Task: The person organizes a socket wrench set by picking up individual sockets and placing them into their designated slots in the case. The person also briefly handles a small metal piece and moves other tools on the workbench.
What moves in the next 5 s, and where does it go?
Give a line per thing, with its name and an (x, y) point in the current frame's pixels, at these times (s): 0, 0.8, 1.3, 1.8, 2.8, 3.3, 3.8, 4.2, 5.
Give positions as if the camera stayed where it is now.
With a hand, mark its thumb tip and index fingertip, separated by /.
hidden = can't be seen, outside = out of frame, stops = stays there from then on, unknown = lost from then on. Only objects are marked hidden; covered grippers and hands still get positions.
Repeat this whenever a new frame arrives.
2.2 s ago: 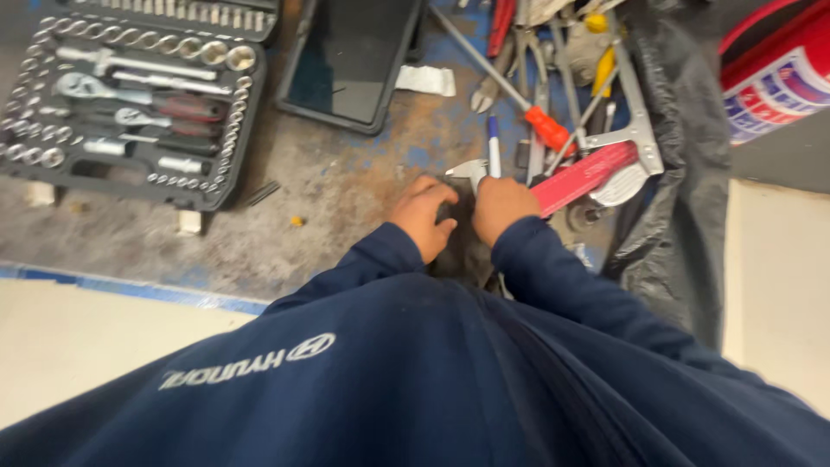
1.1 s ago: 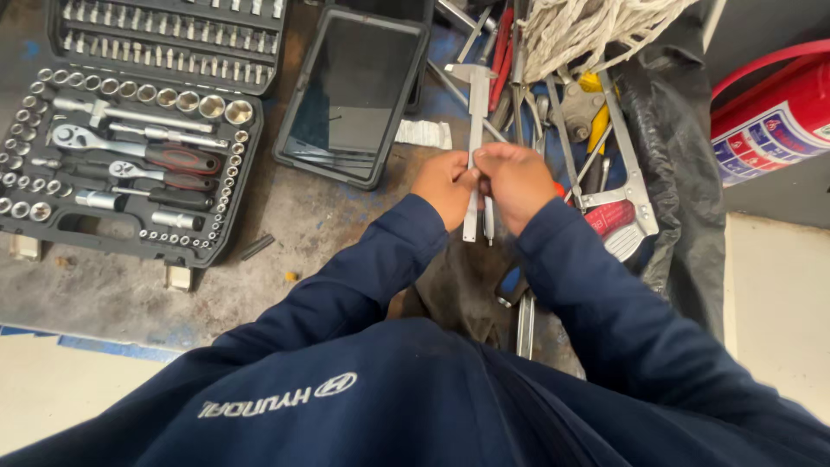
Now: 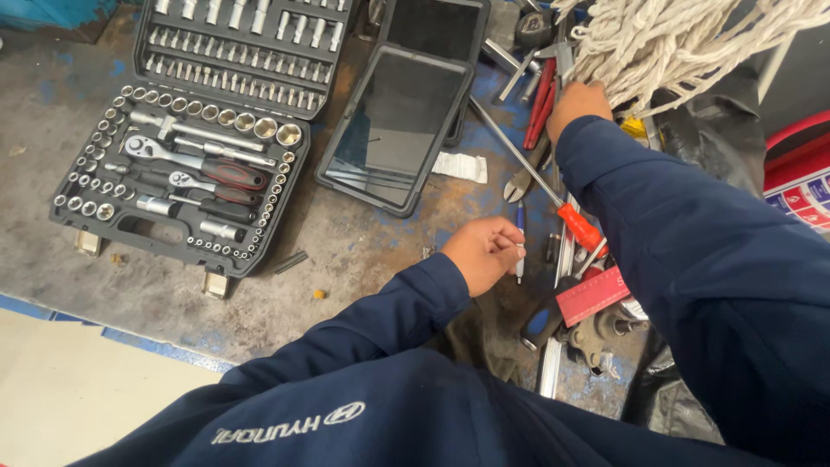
steel vernier caliper: (563, 75) (541, 119) stops
red-handled try square: (593, 296) (593, 296) (604, 304) (617, 310) (602, 269) stops
black and blue screwdriver: (545, 318) (545, 318) (545, 318) (545, 318) (545, 318) (545, 330) (546, 371) outside (552, 173)
grey rag: (477, 337) (477, 337) (477, 337) (477, 337) (477, 337) (468, 306) (467, 301) (482, 341) (453, 337)
left hand: (519, 254)/(520, 245) (507, 286)/(507, 278) (491, 294)/(491, 284) (474, 319)/(474, 307) (471, 366)/(466, 347) (495, 364)/(495, 335) (492, 348)/(490, 328) (484, 338)/(488, 325) (369, 323)/(372, 309)
right hand: (557, 111)/(568, 104) (663, 211)/(672, 199) (595, 298)/(613, 246) (552, 322)/(565, 276) (524, 363)/(563, 337) (516, 332)/(564, 306) (527, 369)/(520, 364) outside (580, 178)/(589, 179)

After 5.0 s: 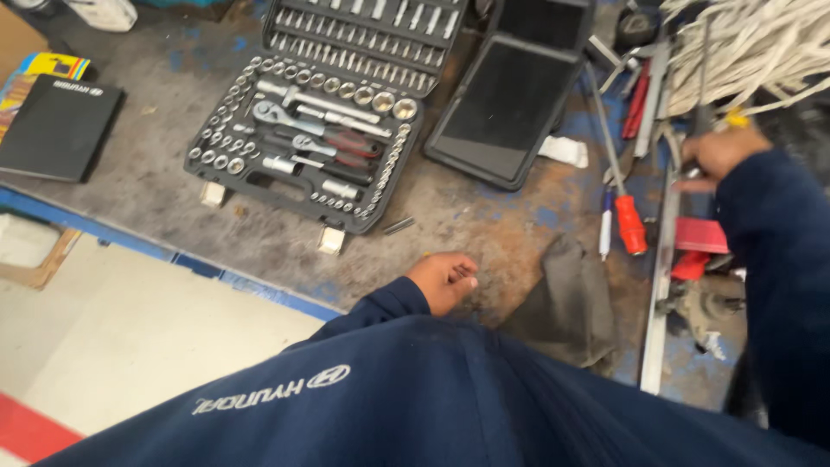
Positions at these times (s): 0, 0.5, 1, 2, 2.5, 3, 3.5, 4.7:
black and blue screwdriver: (702, 123) (618, 131) (618, 131) hidden hidden hidden hidden hidden
orange-handled screwdriver: (621, 193) (621, 193) (611, 209) (655, 153) hidden hidden hidden hidden
chrome socket: (207, 157) (207, 157) (207, 157) (207, 157) (207, 157) (138, 148) hidden hidden
chrome socket: (236, 166) (236, 166) (236, 166) (236, 166) (236, 166) (236, 166) (200, 170) (205, 161)
left hand: (472, 282)/(473, 271) (450, 278)/(451, 267) (456, 281)/(458, 272) (421, 272)/(420, 263) (323, 214)/(327, 208) (134, 151)/(131, 140) (165, 158)/(174, 151) (189, 156)/(178, 153)
right hand: (678, 157)/(687, 159) (628, 159)/(657, 155) (608, 215)/(620, 216) (649, 134)/(679, 121) (535, 88)/(558, 74) (143, 154)/(148, 141) (163, 161)/(166, 147) (183, 161)/(197, 147)

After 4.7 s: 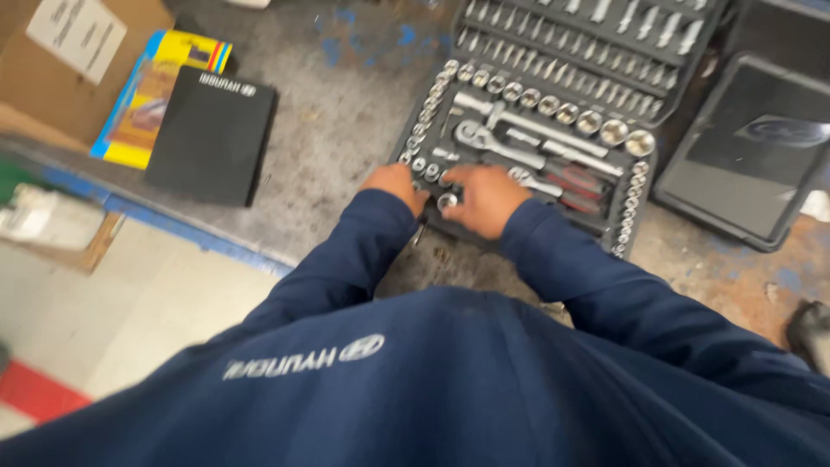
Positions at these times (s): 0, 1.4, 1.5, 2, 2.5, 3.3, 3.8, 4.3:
chrome socket: hidden hidden (311, 190) (335, 160) (335, 160) (391, 121) (403, 56) (376, 146)
chrome socket: hidden hidden hidden (313, 119) (325, 132) hidden hidden (338, 136)
chrome socket: (447, 202) (362, 134) stops
chrome socket: hidden (359, 129) (356, 135) (359, 106) (375, 117) stops
left hand: (424, 193)/(405, 185) (320, 144)/(318, 156) (299, 146)/(308, 153) (326, 129)/(316, 117) (332, 148)/(320, 138) (363, 117)/(367, 110) (377, 81)/(383, 42) (382, 155)/(379, 136)
right hand: (445, 209)/(452, 190) (355, 135)/(368, 123) (349, 131)/(360, 119) (356, 123)/(345, 106) (371, 113)/(371, 89) (390, 139)/(388, 101) (410, 114)/(415, 67) (458, 154)/(455, 137)

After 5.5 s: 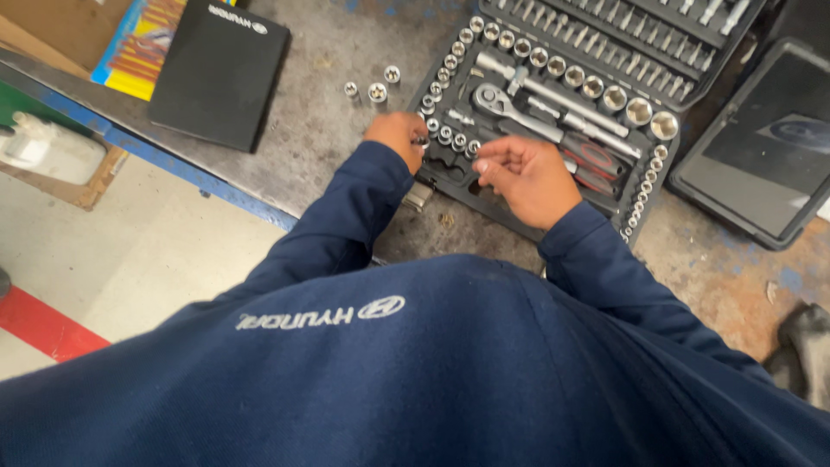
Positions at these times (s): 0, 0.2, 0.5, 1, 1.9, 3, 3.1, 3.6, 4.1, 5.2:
chrome socket: (420, 141) (423, 155) (436, 142) (451, 87) (425, 146) (425, 142) (424, 145) (417, 135) (433, 84) (418, 153)
left hand: (419, 149)/(424, 134) (420, 150)/(420, 143) (426, 132)/(426, 127) (437, 86)/(436, 80) (420, 153)/(423, 151) (418, 142)/(413, 139) (414, 141)/(412, 140) (396, 137)/(402, 122) (428, 114)/(418, 92) (403, 163)/(409, 154)
right hand: (480, 171)/(478, 160) (484, 171)/(481, 161) (479, 170)/(477, 155) (460, 127)/(471, 104) (482, 144)/(485, 132) (433, 149)/(429, 134) (433, 150)/(427, 131) (422, 140)/(424, 133) (451, 84)/(430, 85) (425, 147)/(413, 142)

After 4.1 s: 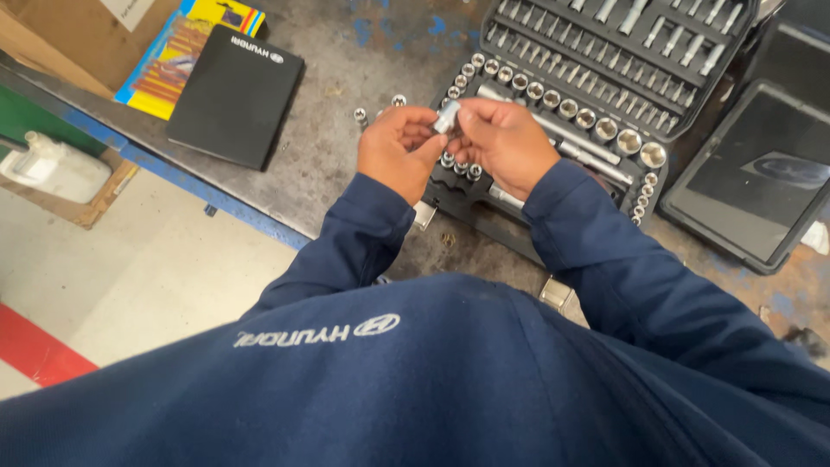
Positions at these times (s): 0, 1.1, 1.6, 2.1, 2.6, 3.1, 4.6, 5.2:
chrome socket: (447, 118) (427, 181) (416, 160) (433, 180) stops
chrome socket: (361, 115) (361, 115) (349, 105) (408, 99) (446, 133) (443, 143) (414, 174) (416, 176)
left hand: (442, 144)/(434, 124) (413, 189)/(419, 181) (360, 121)/(353, 97) (388, 106)/(392, 99) (432, 125)/(433, 94) (429, 136)/(429, 108) (413, 176)/(417, 164) (419, 177)/(423, 168)
right hand: (465, 119)/(445, 119) (434, 175)/(424, 170) (422, 167)/(420, 166) (436, 141)/(438, 108) (459, 142)/(461, 101) (514, 129)/(492, 117) (480, 176)/(472, 172) (477, 173)/(469, 170)

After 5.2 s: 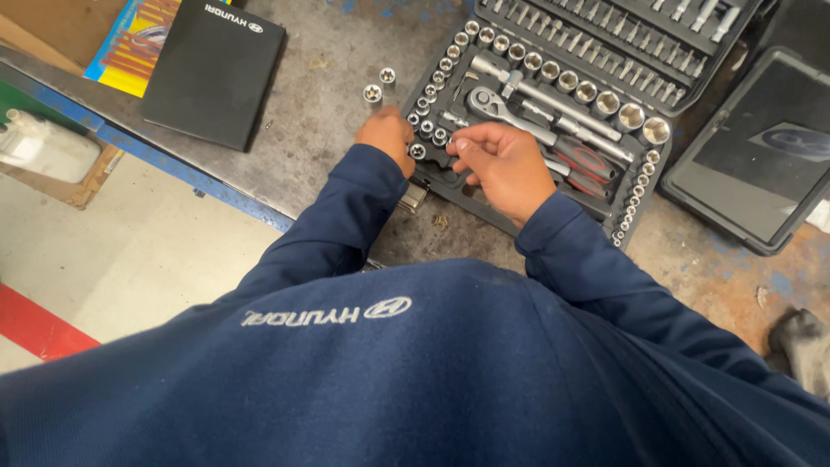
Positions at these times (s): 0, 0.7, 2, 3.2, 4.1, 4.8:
chrome socket: (372, 95) (372, 93) (455, 148) (461, 177) (453, 184) (453, 184)
chrome socket: (388, 77) (388, 77) (388, 77) (388, 77) (385, 84) (445, 139)
left hand: (403, 150)/(407, 140) (367, 106)/(354, 85) (443, 115)/(458, 79) (460, 177)/(468, 160) (392, 80)/(383, 74) (433, 126)/(432, 113)
right hand: (461, 144)/(452, 141) (463, 145)/(455, 142) (474, 153)/(473, 112) (480, 197)/(466, 167) (474, 192)/(469, 175) (460, 160)/(464, 131)

